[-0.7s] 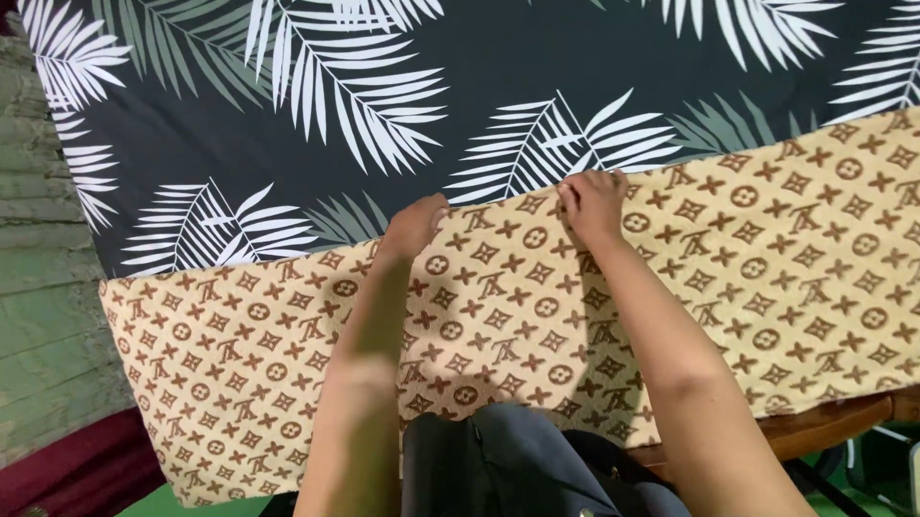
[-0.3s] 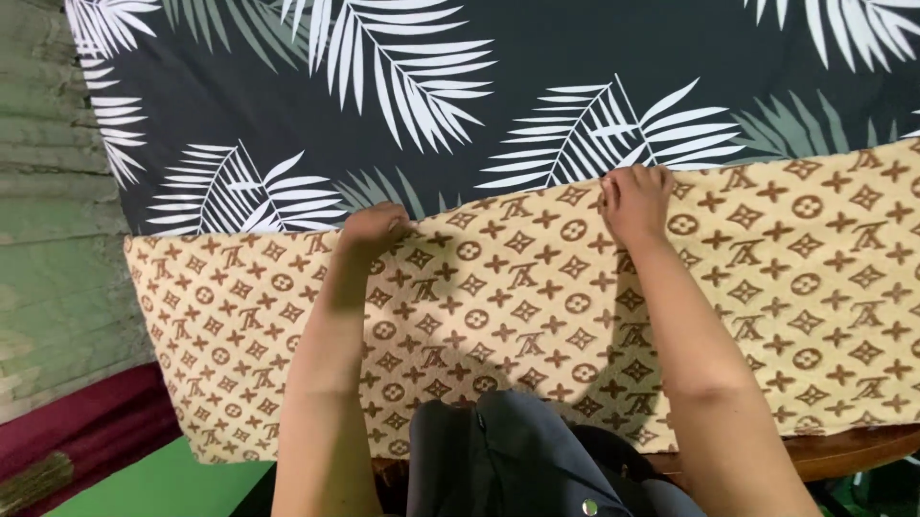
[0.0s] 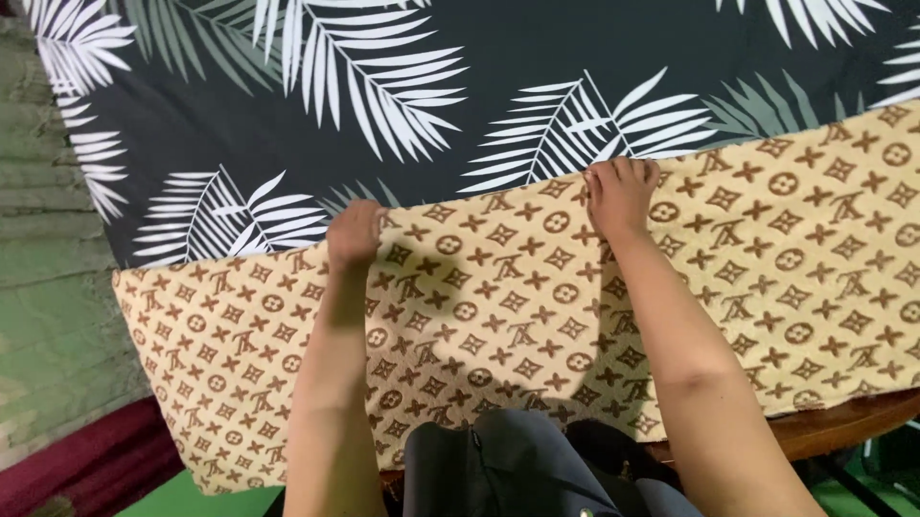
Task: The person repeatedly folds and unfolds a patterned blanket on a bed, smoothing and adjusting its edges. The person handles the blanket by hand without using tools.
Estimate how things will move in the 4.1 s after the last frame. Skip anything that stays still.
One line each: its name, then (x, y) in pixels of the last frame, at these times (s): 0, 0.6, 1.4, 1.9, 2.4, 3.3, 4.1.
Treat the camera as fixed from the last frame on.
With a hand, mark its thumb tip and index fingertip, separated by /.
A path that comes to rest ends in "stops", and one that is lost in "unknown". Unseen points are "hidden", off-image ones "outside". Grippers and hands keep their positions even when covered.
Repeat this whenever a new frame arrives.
beige monogram-patterned blanket: (546, 309) (589, 304) (669, 321) (713, 314) (729, 313) (867, 373) (903, 333)
left hand: (393, 211)/(377, 218) (519, 336)/(529, 303) (688, 426)/(690, 418) (721, 420)/(718, 411) (718, 428)/(729, 421) (911, 422)/(918, 413) outside
right hand: (586, 175)/(592, 173) (715, 291)/(735, 268) (876, 397)/(886, 395) outside/(919, 406) (905, 402)/(901, 405) outside outside

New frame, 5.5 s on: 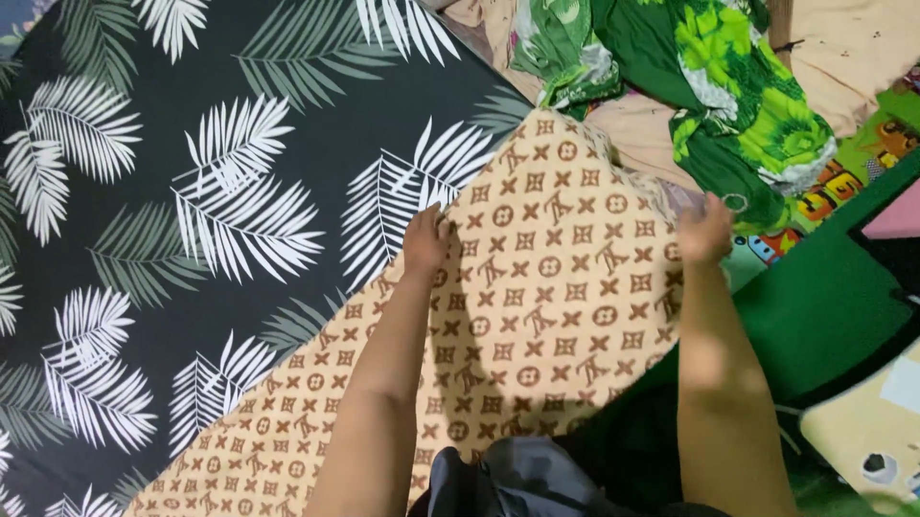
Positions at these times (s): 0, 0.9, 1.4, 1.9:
beige monogram-patterned blanket: (359, 438) (359, 407) (298, 472) (298, 472)
left hand: (452, 223)/(444, 208) (489, 330)/(489, 300) (392, 331)/(366, 312) (361, 325)/(328, 306)
right hand: (685, 207)/(708, 199) (481, 218)/(493, 187) (398, 292)/(394, 268) (496, 202)/(506, 171)

